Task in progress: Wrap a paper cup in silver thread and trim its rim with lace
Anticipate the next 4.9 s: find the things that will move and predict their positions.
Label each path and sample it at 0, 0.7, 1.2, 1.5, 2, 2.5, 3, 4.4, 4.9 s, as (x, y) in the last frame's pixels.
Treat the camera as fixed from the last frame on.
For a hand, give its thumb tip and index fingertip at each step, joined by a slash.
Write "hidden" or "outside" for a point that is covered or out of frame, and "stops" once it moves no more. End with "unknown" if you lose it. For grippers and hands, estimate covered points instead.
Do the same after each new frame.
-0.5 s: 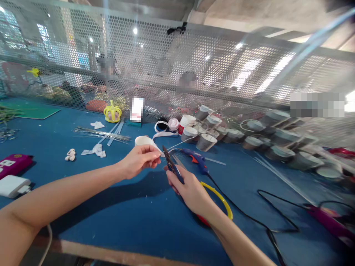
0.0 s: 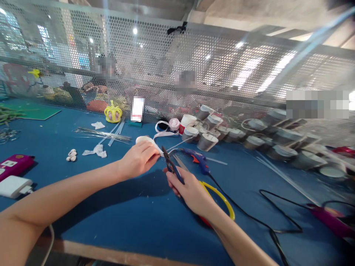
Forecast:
dark blue-handled pliers: (171, 167) (170, 167) (160, 183) (160, 182) (171, 164) (172, 164) (171, 164) (174, 167) (171, 167)
thin silver wire: (175, 146) (174, 147) (153, 162) (149, 157) (145, 136) (151, 139) (152, 142) (142, 158) (141, 162)
left hand: (160, 155)/(158, 157) (161, 156)/(156, 160) (160, 155)/(166, 153) (160, 142)/(157, 149) (146, 126)/(144, 129) (152, 134)/(150, 136) (152, 141)/(154, 142) (162, 150)/(163, 158) (166, 153)/(161, 158)
right hand: (166, 170)/(165, 176) (166, 171)/(164, 174) (158, 189)/(156, 192) (158, 191)/(152, 186) (166, 170)/(161, 168) (167, 168)/(163, 169) (167, 169)/(163, 169) (169, 169)/(166, 166) (168, 171)/(164, 173)

